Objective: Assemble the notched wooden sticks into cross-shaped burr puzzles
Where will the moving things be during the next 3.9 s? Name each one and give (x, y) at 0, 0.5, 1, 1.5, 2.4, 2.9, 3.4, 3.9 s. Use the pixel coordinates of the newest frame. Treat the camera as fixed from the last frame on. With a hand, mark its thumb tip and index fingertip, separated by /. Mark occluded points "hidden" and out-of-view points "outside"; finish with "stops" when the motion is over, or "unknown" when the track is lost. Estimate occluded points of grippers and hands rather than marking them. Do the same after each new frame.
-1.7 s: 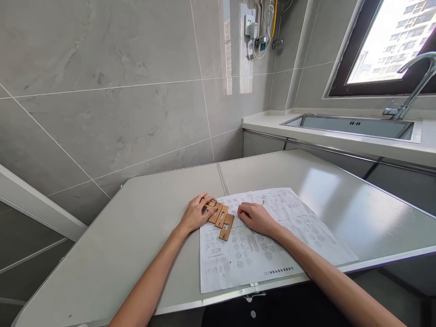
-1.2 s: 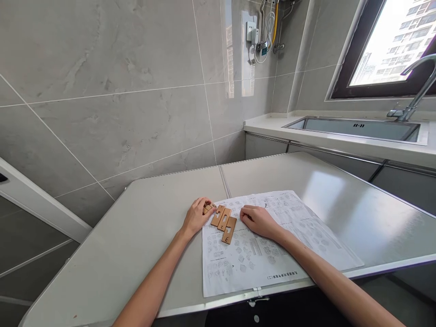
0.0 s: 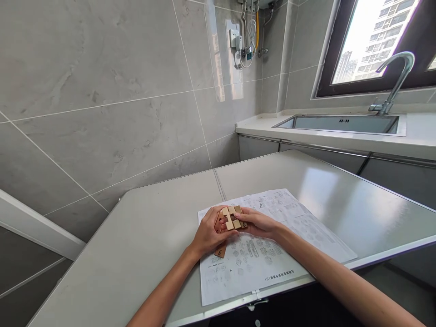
left hand: (238, 232)/(230, 207) (234, 228)/(230, 204) (236, 230)/(225, 208) (234, 226)/(226, 206) (234, 226)/(225, 205) (237, 230)/(228, 207) (237, 231)/(230, 207) (230, 219)/(225, 203)
right hand: (235, 214)/(228, 215) (238, 199)/(235, 204) (235, 212)/(236, 214) (236, 206)/(234, 207) (238, 201)/(237, 211) (234, 211)/(232, 213) (232, 216)/(231, 216) (231, 218)/(230, 222)

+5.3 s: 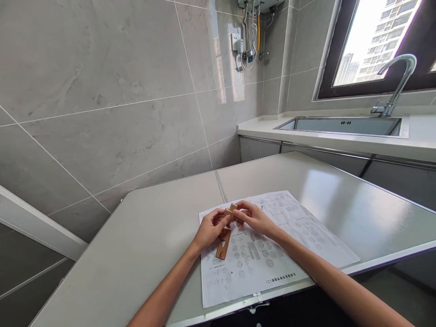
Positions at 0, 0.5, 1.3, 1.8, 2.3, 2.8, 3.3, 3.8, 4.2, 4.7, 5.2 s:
bunch of short notched wooden sticks: (230, 211) (228, 210) (228, 211) (229, 213) (226, 212) (227, 216) (226, 214) (229, 218) (240, 196) (269, 192) (279, 194)
left hand: (232, 216)/(232, 217) (223, 209)/(223, 215) (224, 210)/(222, 218) (225, 211)/(222, 219) (231, 217)/(227, 207) (237, 227)/(231, 208) (235, 225)/(229, 205) (238, 234)/(233, 207) (222, 214)/(218, 203) (222, 217)/(218, 212) (219, 215)/(216, 215)
right hand: (235, 210)/(234, 213) (236, 216)/(237, 216) (236, 212)/(233, 203) (235, 211)/(234, 208) (234, 214)/(232, 212) (234, 216)/(232, 214) (237, 209)/(230, 208) (235, 212)/(244, 226) (246, 195)/(250, 207) (266, 188)/(268, 197) (263, 188)/(265, 197)

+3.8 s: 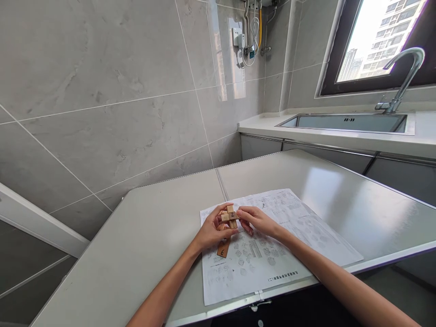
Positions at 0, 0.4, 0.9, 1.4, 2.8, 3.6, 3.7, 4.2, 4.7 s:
bunch of short notched wooden sticks: (230, 216) (241, 194) (270, 190) (280, 192) stops
flat wooden piece with side notch: (224, 245) (224, 245) (224, 245) (224, 245) (229, 244) (229, 242) (229, 242) (229, 215) (231, 203)
flat slotted wooden piece: (221, 225) (221, 225) (221, 225) (221, 225) (226, 219) (227, 219) (224, 212) (220, 204) (221, 204)
left hand: (239, 232)/(234, 205) (223, 212)/(219, 201) (222, 215)/(219, 210) (220, 213)/(217, 213) (226, 219)/(222, 220) (227, 218)/(224, 222) (223, 212)/(221, 218) (217, 209)/(220, 209) (223, 215)/(223, 203)
right hand: (236, 210)/(245, 224) (247, 192)/(251, 205) (267, 186)/(269, 195) (264, 186)/(267, 195) (231, 250)/(233, 237) (232, 247)/(236, 239) (231, 246)/(235, 238) (236, 209)/(235, 216) (240, 202)/(236, 204)

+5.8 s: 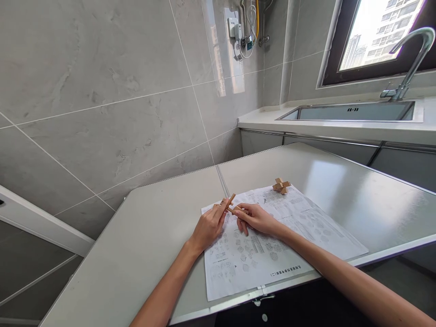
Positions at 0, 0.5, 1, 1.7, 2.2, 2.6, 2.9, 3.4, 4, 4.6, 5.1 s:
flat wooden piece with side notch: (231, 210) (230, 207) (231, 206) (230, 205) (237, 195) (237, 196) (236, 196) (234, 199) (226, 218) (223, 229) (224, 230)
flat slotted wooden piece: (228, 204) (232, 207) (236, 207) (235, 206) (239, 198) (239, 198) (238, 198) (236, 202) (229, 218) (227, 228) (227, 226)
flat slotted wooden piece with notch: (215, 211) (215, 211) (215, 211) (215, 211) (215, 211) (213, 212) (213, 211) (202, 196) (213, 210) (220, 221) (222, 223)
left hand: (225, 216)/(229, 198) (228, 218)/(235, 202) (228, 219)/(237, 203) (228, 216)/(235, 206) (223, 215)/(219, 202) (218, 212)/(211, 217) (216, 212)/(212, 213) (203, 195)/(203, 199) (208, 196)/(211, 202) (218, 203)/(224, 205) (222, 205)/(225, 207)
right hand: (234, 211)/(239, 220) (234, 211)/(242, 220) (233, 211)/(241, 222) (233, 212)/(236, 222) (238, 201)/(238, 208) (238, 202)/(238, 209) (238, 202)/(239, 210) (236, 205)/(237, 212) (232, 217)/(234, 225) (230, 227)/(230, 231) (231, 227)/(230, 230)

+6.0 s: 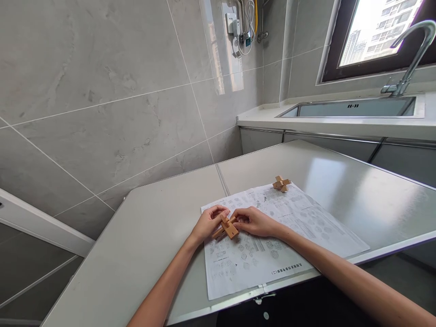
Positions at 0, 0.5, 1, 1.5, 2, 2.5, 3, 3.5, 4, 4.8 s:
flat wooden piece with side notch: (225, 227) (225, 227) (225, 226) (227, 216) (227, 213) (227, 212) (228, 215) (238, 189) (258, 182) (264, 182)
flat slotted wooden piece: (230, 223) (230, 223) (229, 224) (227, 213) (227, 210) (226, 211) (227, 219) (238, 191) (258, 181) (266, 181)
flat slotted wooden piece with notch: (229, 227) (229, 225) (229, 228) (229, 218) (230, 216) (228, 216) (229, 216) (238, 189) (257, 181) (264, 181)
left hand: (230, 211)/(230, 214) (229, 210)/(228, 214) (228, 211)/(227, 218) (219, 205)/(225, 204) (234, 226)/(229, 204) (231, 224)/(225, 202) (228, 217)/(226, 203) (224, 210)/(223, 201) stops
right hand: (234, 226)/(233, 227) (235, 223)/(232, 226) (233, 223)/(232, 227) (233, 215)/(233, 218) (233, 211)/(235, 214) (233, 212)/(237, 215) (232, 220)/(240, 227) (243, 193)/(242, 200) (256, 184)/(259, 190) (263, 183)/(261, 186)

